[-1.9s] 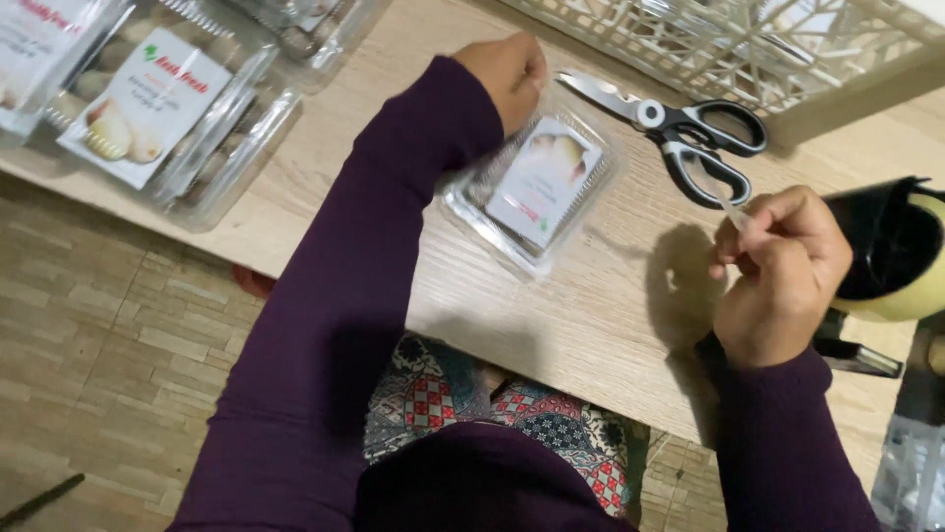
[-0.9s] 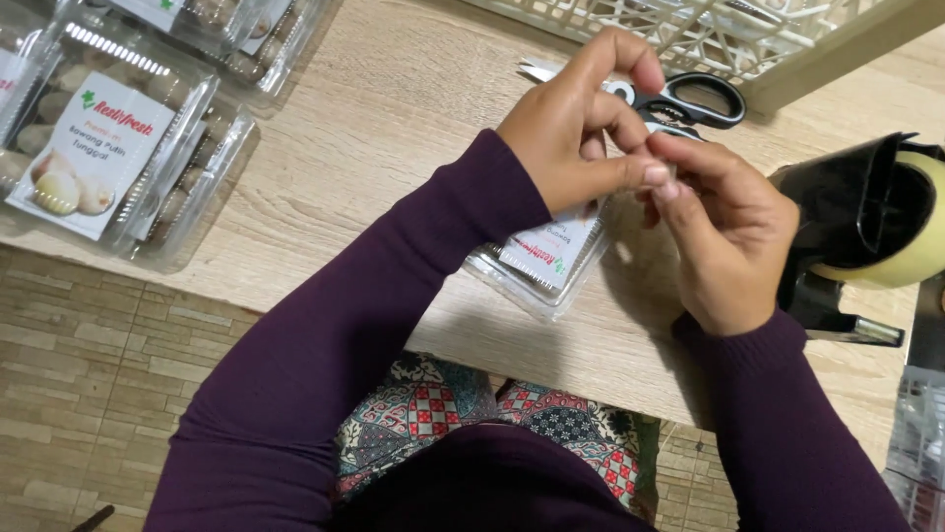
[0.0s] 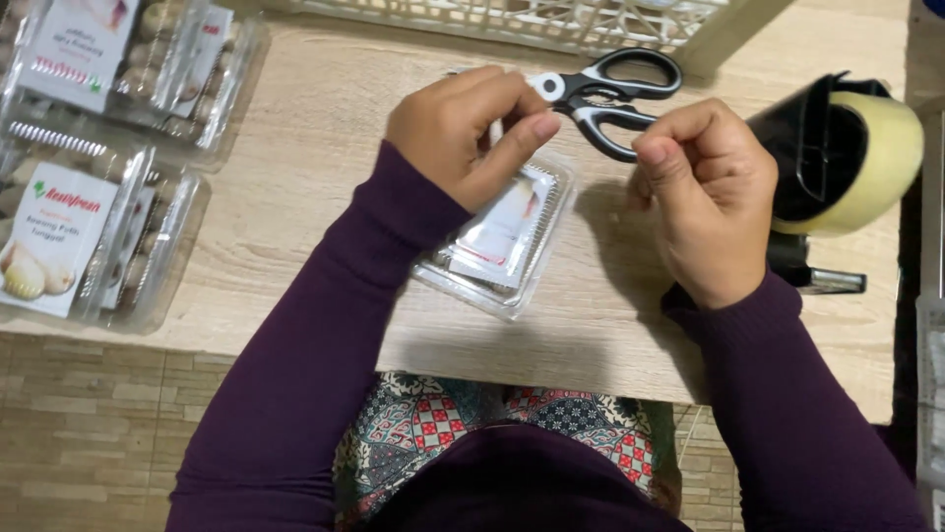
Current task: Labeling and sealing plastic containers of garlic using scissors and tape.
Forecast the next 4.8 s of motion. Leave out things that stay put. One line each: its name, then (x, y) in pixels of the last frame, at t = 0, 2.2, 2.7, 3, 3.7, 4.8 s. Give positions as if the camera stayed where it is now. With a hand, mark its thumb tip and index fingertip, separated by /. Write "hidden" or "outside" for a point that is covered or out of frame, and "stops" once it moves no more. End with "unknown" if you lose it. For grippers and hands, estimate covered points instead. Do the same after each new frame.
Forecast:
clear plastic garlic container with label: (496, 233) (490, 231) (495, 239) (499, 239) (495, 227) (510, 251)
strip of clear tape: (598, 136) (563, 239) (550, 227) (554, 226) (566, 217) (580, 245)
left hand: (555, 119)/(534, 132) (528, 158)/(499, 130) (529, 157)/(496, 139) (528, 156)/(494, 139) (538, 144)/(501, 124) (562, 192)/(540, 161)
right hand: (644, 134)/(652, 156) (616, 331)/(617, 317) (555, 301)/(566, 303) (564, 297)/(571, 301) (573, 294)/(577, 290) (598, 180)/(591, 150)

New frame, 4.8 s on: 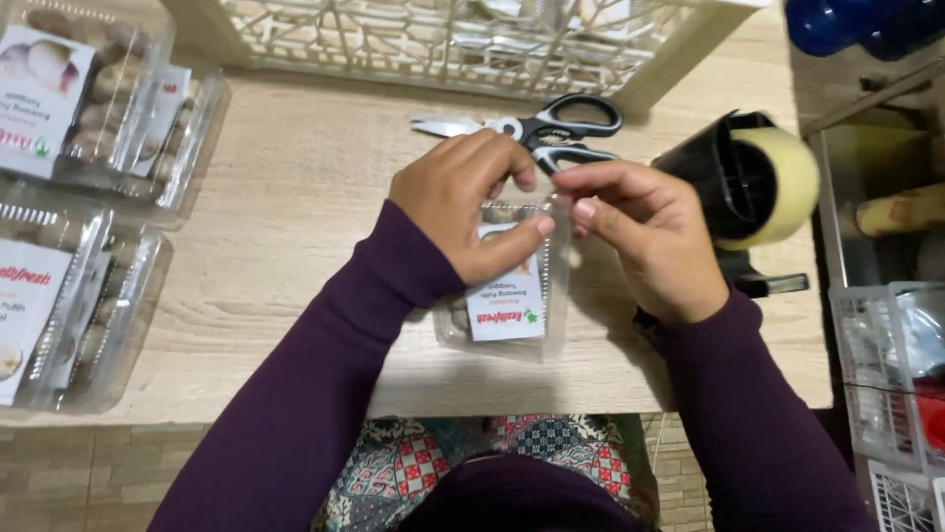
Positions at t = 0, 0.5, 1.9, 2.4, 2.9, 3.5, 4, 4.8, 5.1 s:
clear plastic garlic container with label: (505, 278) (502, 284) (473, 309) (470, 318) (403, 382) (493, 523) outside outside outside
black and grey scissors: (523, 130) (523, 130) (527, 140) (556, 170) (573, 291) (651, 487) (665, 500) (645, 487) (638, 484)
left hand: (546, 220)/(522, 193) (546, 222)/(519, 192) (449, 303)/(388, 273) (411, 303)/(387, 296) (361, 408)/(355, 340) outside/(388, 462) outside/(429, 498) outside/(419, 475) outside/(420, 470)
right hand: (574, 207)/(563, 181) (569, 217)/(579, 199) (583, 179)/(566, 154) (610, 228)/(605, 192) (606, 358)/(583, 301) outside/(626, 465) outside/(639, 485) outside/(623, 477) outside/(620, 472)

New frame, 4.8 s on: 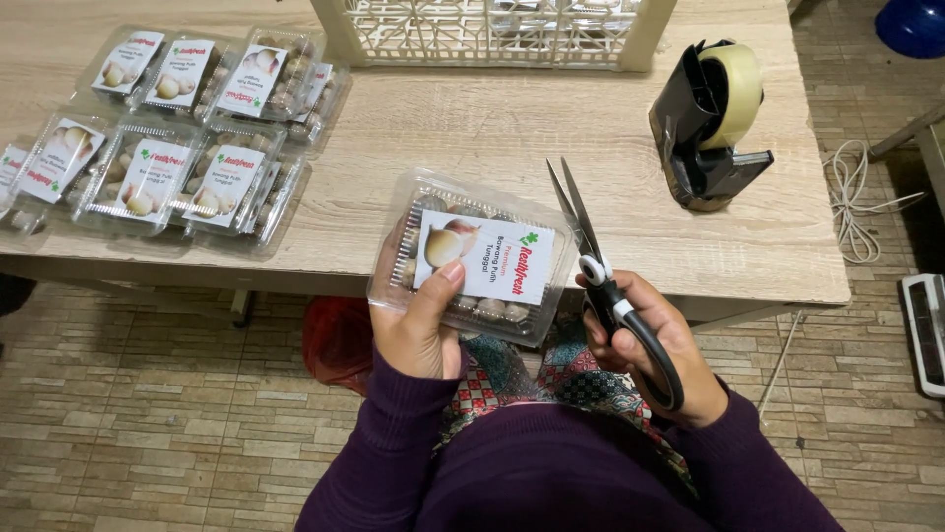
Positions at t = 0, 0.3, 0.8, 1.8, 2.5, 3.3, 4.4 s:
clear plastic garlic container with label: (475, 259) (474, 260) (442, 244) (415, 214) stops
black and grey scissors: (598, 278) (594, 280) (601, 194) (525, 277) stops
left hand: (459, 265)/(424, 208) (459, 263)/(425, 204) (420, 248)/(388, 206) (396, 259)/(335, 223) stops
right hand: (614, 332)/(587, 282) (611, 334)/(586, 282) (593, 240)/(615, 204) (547, 330)/(512, 285) (544, 326)/(515, 285) (533, 328)/(515, 290) (544, 328)/(510, 288)

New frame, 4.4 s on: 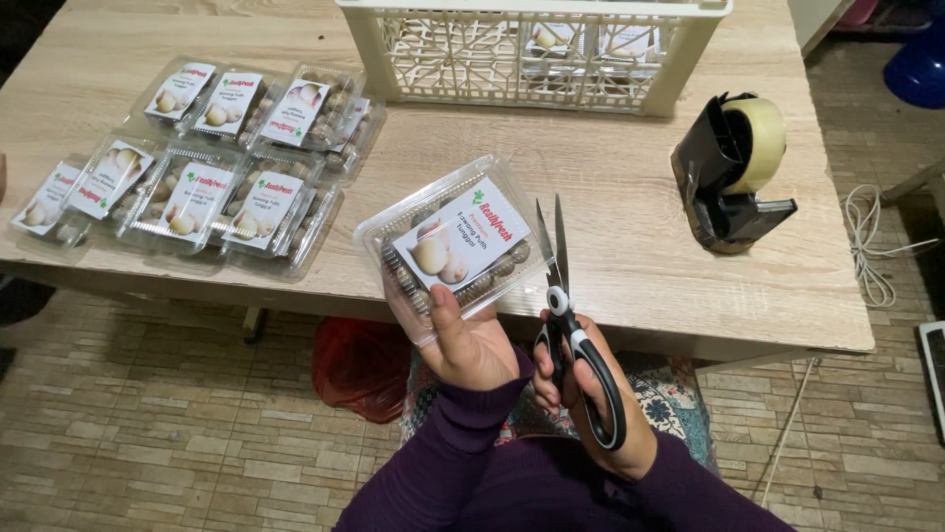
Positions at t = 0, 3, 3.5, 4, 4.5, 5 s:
clear plastic garlic container with label: (453, 245) (527, 205) stops
black and grey scissors: (561, 310) (577, 151) stops
strip of clear tape: hidden hidden hidden hidden (764, 194) (801, 243)
left hand: (438, 288)/(381, 249) (505, 248)/(501, 216) (650, 219)/(651, 224) (771, 232)/(743, 201) (763, 232)/(745, 213) (762, 232)/(740, 218)

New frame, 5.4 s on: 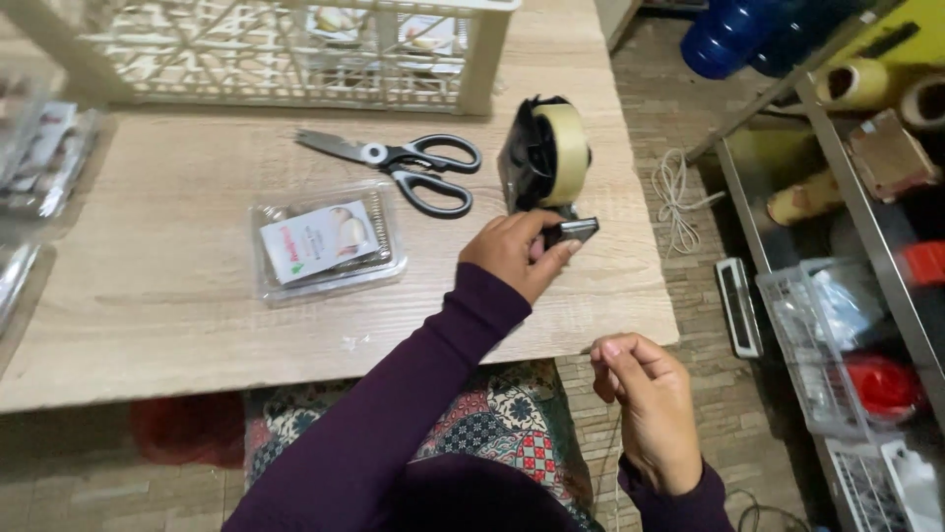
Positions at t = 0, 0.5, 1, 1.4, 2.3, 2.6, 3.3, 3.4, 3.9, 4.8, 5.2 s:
strip of clear tape: (594, 288) (597, 306) (582, 315) (473, 266) (364, 215) (341, 116) (362, 138) (361, 134) (349, 143) (349, 133) (352, 125)
left hand: (571, 248)/(556, 223) (589, 259)/(586, 263) (581, 279)/(576, 279) (431, 238)/(455, 213) (324, 193)/(309, 167) (311, 79)/(289, 55) (330, 110)/(301, 66) (322, 102)/(307, 83) (310, 97)/(315, 102) (302, 100)/(271, 57) (294, 91)/(293, 101)
right hand: (607, 345)/(598, 361) (610, 340)/(603, 344) (588, 342)/(586, 339) (496, 313)/(496, 321) (399, 233)/(398, 225) (372, 147)/(374, 139) (396, 165)/(394, 150) (397, 168)/(394, 151) (384, 189)/(381, 183) (397, 158)/(394, 148) (404, 151)/(406, 155)

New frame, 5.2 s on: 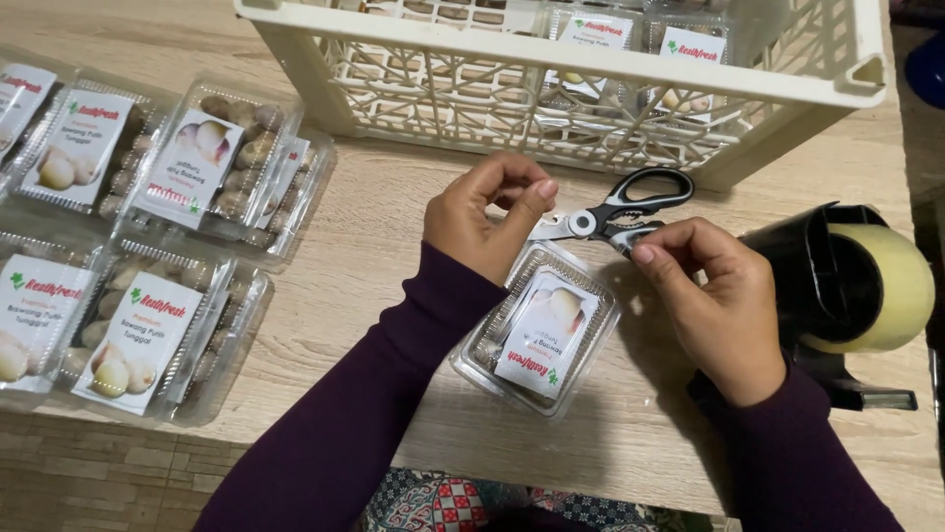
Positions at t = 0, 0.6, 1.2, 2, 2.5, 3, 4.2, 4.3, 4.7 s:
strip of clear tape: (595, 220) (609, 239) (595, 241) (579, 256) (571, 261) (568, 266) (565, 271) stops
left hand: (551, 186)/(543, 193) (568, 220)/(559, 221) (549, 214)/(547, 209) (531, 231)/(522, 234) (527, 245)/(515, 243) (526, 248)/(515, 247) (523, 253)/(512, 253) (525, 252)/(512, 252) (513, 250)/(503, 212)
right hand: (640, 250)/(641, 254) (657, 251)/(671, 266) (642, 265)/(644, 258) (630, 271)/(631, 263) (620, 279)/(619, 270) (613, 286)/(613, 278) (609, 292)/(609, 284) stops

